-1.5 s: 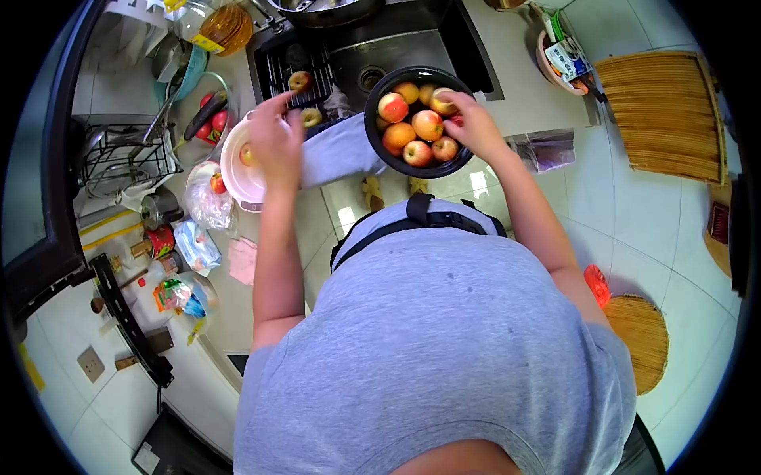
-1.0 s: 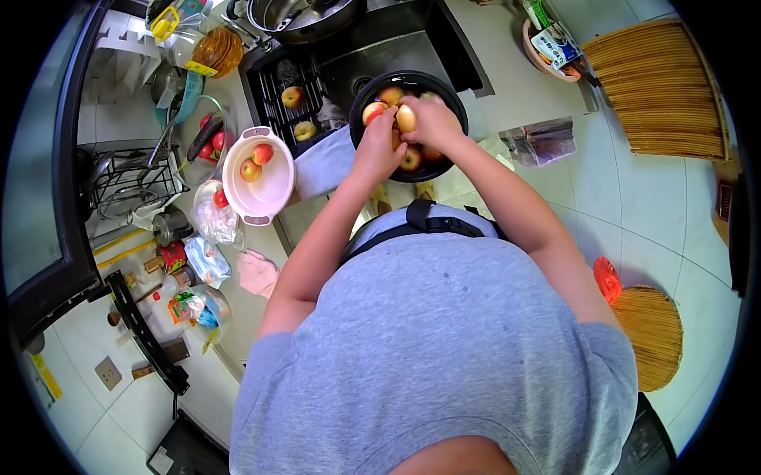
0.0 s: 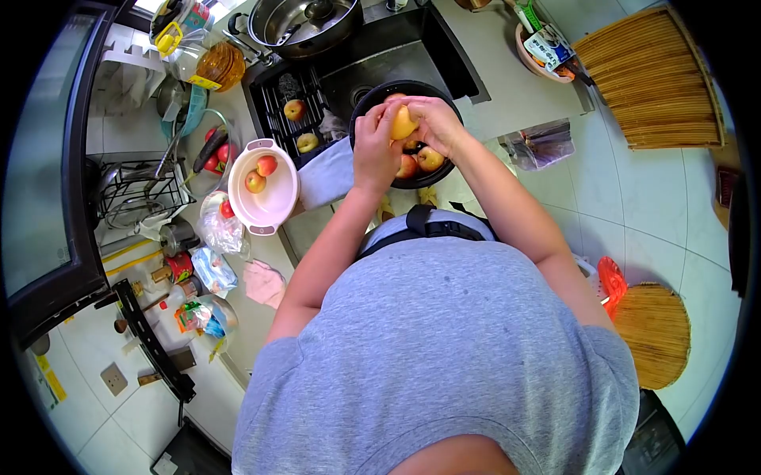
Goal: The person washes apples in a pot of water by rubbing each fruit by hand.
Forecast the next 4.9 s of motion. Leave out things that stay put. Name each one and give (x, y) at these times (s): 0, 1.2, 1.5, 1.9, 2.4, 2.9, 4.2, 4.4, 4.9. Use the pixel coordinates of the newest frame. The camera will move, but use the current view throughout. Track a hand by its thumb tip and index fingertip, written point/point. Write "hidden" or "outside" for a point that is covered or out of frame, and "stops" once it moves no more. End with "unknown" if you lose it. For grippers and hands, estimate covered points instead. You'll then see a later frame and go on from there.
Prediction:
yellow-orange apple: (403, 121) (418, 130) (406, 112) (403, 121) (404, 116) (408, 125) (415, 122) (410, 131) (404, 133)
left hand: (401, 137)/(397, 104) (416, 146)/(409, 121) (415, 128)/(399, 98) (416, 130)/(396, 96) (416, 130)/(395, 102) (411, 120)/(406, 103) (384, 118)/(379, 103) (394, 147)/(394, 123) (398, 152)/(391, 124)
right hand: (405, 108)/(387, 104) (425, 141)/(419, 115) (404, 117)/(400, 96) (399, 101)/(389, 98) (398, 111)/(388, 108) (407, 93)/(401, 99) (407, 136)/(407, 105) (417, 146)/(407, 114) (417, 145)/(398, 119)

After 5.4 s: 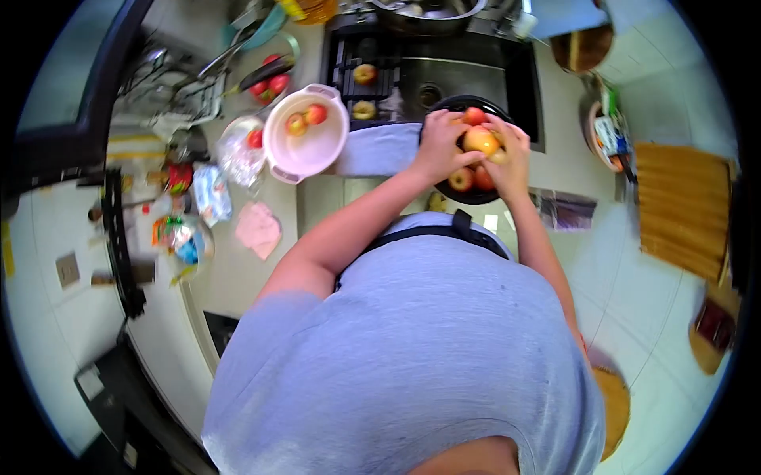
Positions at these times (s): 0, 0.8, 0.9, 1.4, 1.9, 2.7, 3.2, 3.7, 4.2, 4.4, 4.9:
yellow-orange apple: (479, 142) (309, 136) (311, 135) (305, 136) (313, 142) stops
red and yellow apple: hidden hidden hidden (473, 118) (473, 121) (483, 138) (476, 141) (479, 146) (478, 136) stops
left hand: (479, 161)/(468, 129) (319, 145)/(300, 130) (320, 145)/(303, 128) (312, 132)/(306, 119) (431, 122)/(436, 112) (476, 152)/(488, 120) (469, 155)/(481, 125) (468, 147)/(473, 130) (480, 131)/(475, 132) (477, 126)/(484, 131) (469, 120)/(486, 124)
right hand: (480, 155)/(488, 117) (493, 150)/(494, 125) (491, 152)/(492, 127) (473, 132)/(483, 107) (472, 131)/(484, 110) (490, 134)/(481, 122) (486, 134)/(473, 123) (484, 160)/(489, 136) (468, 149)/(477, 119) (467, 140)/(477, 116) (479, 116)/(475, 114)

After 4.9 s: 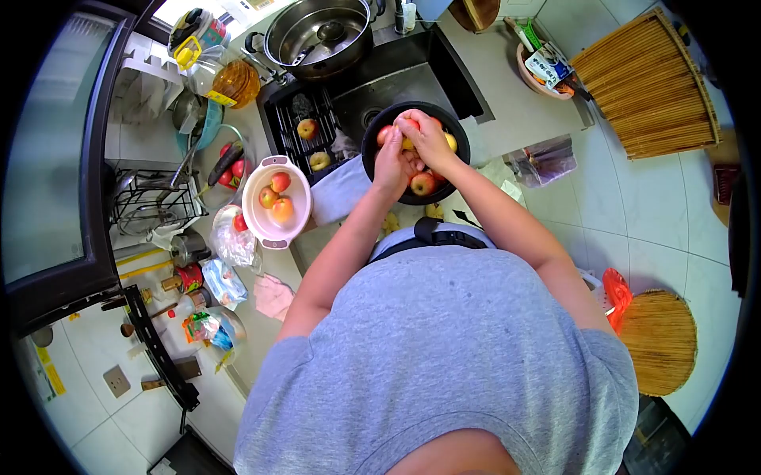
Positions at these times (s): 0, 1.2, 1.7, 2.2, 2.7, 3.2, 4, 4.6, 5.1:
red and yellow apple: (408, 135) (411, 137) (407, 138) (406, 139) (431, 122) (412, 153) (402, 142) (293, 193) (286, 182)
left hand: (393, 131)/(411, 126) (395, 123)/(414, 137) (383, 125)/(411, 139) (381, 130)/(408, 148) (397, 138)/(390, 139) (397, 155)/(396, 149) (399, 161)/(387, 132) (293, 202)/(281, 187) (291, 180)/(282, 170)
right hand: (399, 123)/(397, 123) (413, 116)/(401, 125) (403, 129)/(394, 130) (394, 142)/(395, 131) (431, 108)/(428, 113) (417, 165)/(412, 136) (414, 157)/(403, 122) (430, 150)/(421, 131) (417, 169)/(405, 141)

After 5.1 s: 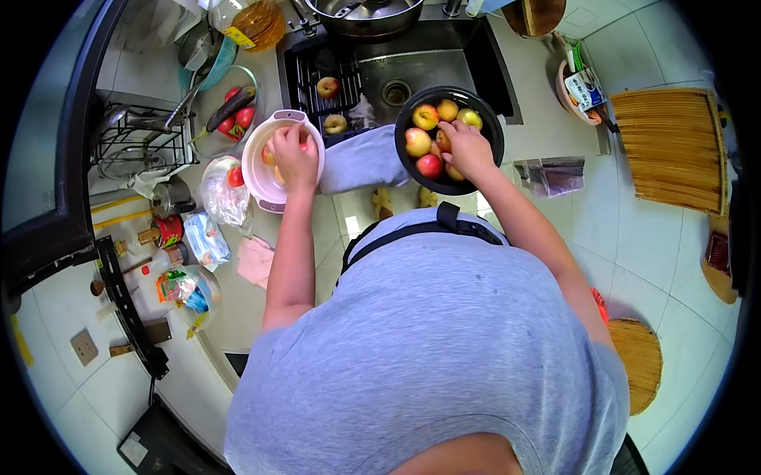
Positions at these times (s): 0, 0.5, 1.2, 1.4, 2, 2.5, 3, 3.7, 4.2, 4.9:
red-blushed yellow apple: (445, 140) (452, 130) (462, 134) (465, 133) (458, 140) (461, 141) (461, 133) (451, 138) stops
left hand: (310, 140)/(302, 127) (457, 150)/(459, 110) (475, 144)/(465, 120) (475, 144)/(464, 119) (459, 152)/(461, 127) (448, 148)/(459, 125) (457, 110)/(460, 116) (434, 110)/(454, 115) (439, 115)/(455, 128) (443, 113)/(451, 119)
right hand: (448, 156)/(441, 126) (449, 135)/(445, 114) (467, 127)/(452, 117) (472, 126)/(456, 115) (472, 152)/(471, 145) (474, 153)/(470, 129) (452, 144)/(462, 108) (451, 116)/(442, 118) (440, 150)/(443, 121) (462, 114)/(451, 115)

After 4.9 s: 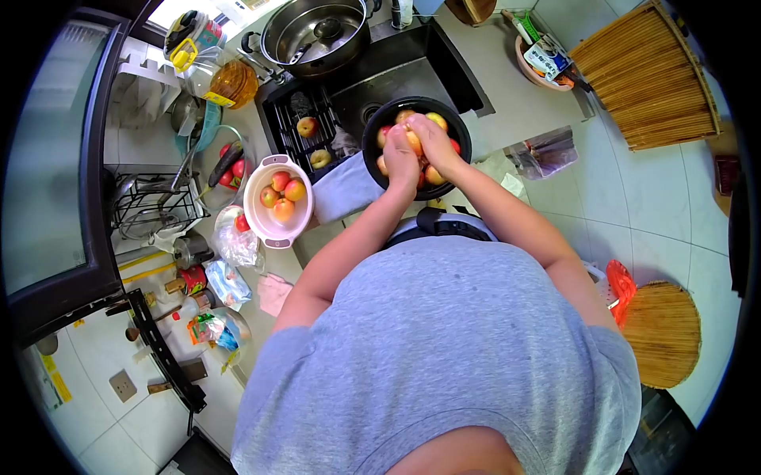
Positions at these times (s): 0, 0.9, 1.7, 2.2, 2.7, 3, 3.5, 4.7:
red-blushed yellow apple: (411, 142) (416, 138) (411, 153) (407, 141) (345, 143) (257, 205) (264, 215) (266, 217)
left hand: (395, 126)/(408, 128) (394, 130)/(420, 147) (397, 163)/(398, 141) (420, 154)/(399, 130) (362, 151)/(337, 134) (268, 207)/(248, 200) (270, 224)/(255, 208) (424, 163)/(410, 132)
right hand: (409, 121)/(402, 125) (409, 151)/(408, 123) (423, 162)/(411, 137) (415, 152)/(405, 113) (425, 148)/(416, 116) (439, 141)/(432, 120) (428, 152)/(416, 134) (414, 149)/(407, 126)

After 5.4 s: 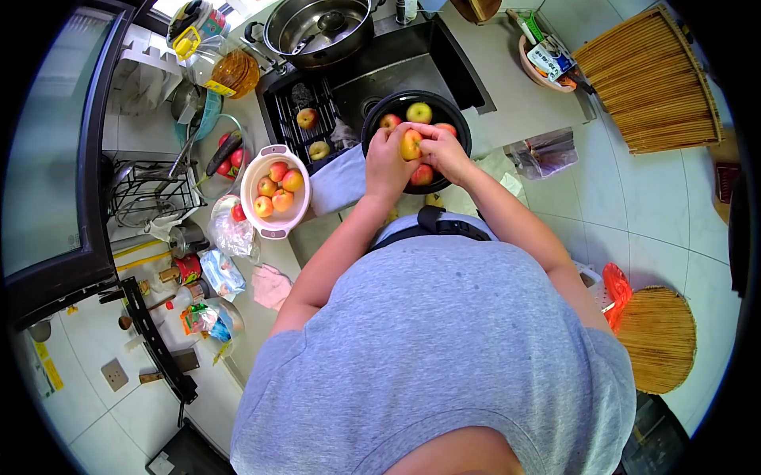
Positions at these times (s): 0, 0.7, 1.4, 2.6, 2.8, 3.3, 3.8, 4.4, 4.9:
golden apple with red patches: (410, 145) (405, 141) (411, 132) (404, 134) (408, 127) (410, 131) (414, 133) (407, 126) (415, 126)
left hand: (418, 159)/(410, 128) (400, 151)/(399, 128) (417, 128)/(406, 130) (381, 114)/(408, 141) (387, 117)/(406, 152) (404, 119)/(412, 133) (398, 120)/(404, 116) (395, 114)/(405, 107) (407, 111)/(413, 108)
right hand: (416, 138)/(401, 128) (430, 155)/(427, 144) (413, 152)/(407, 116) (399, 116)/(395, 122) (399, 119)/(397, 119) (415, 110)/(401, 119) (413, 107)/(403, 118) (410, 104)/(394, 105) (421, 105)/(402, 102)

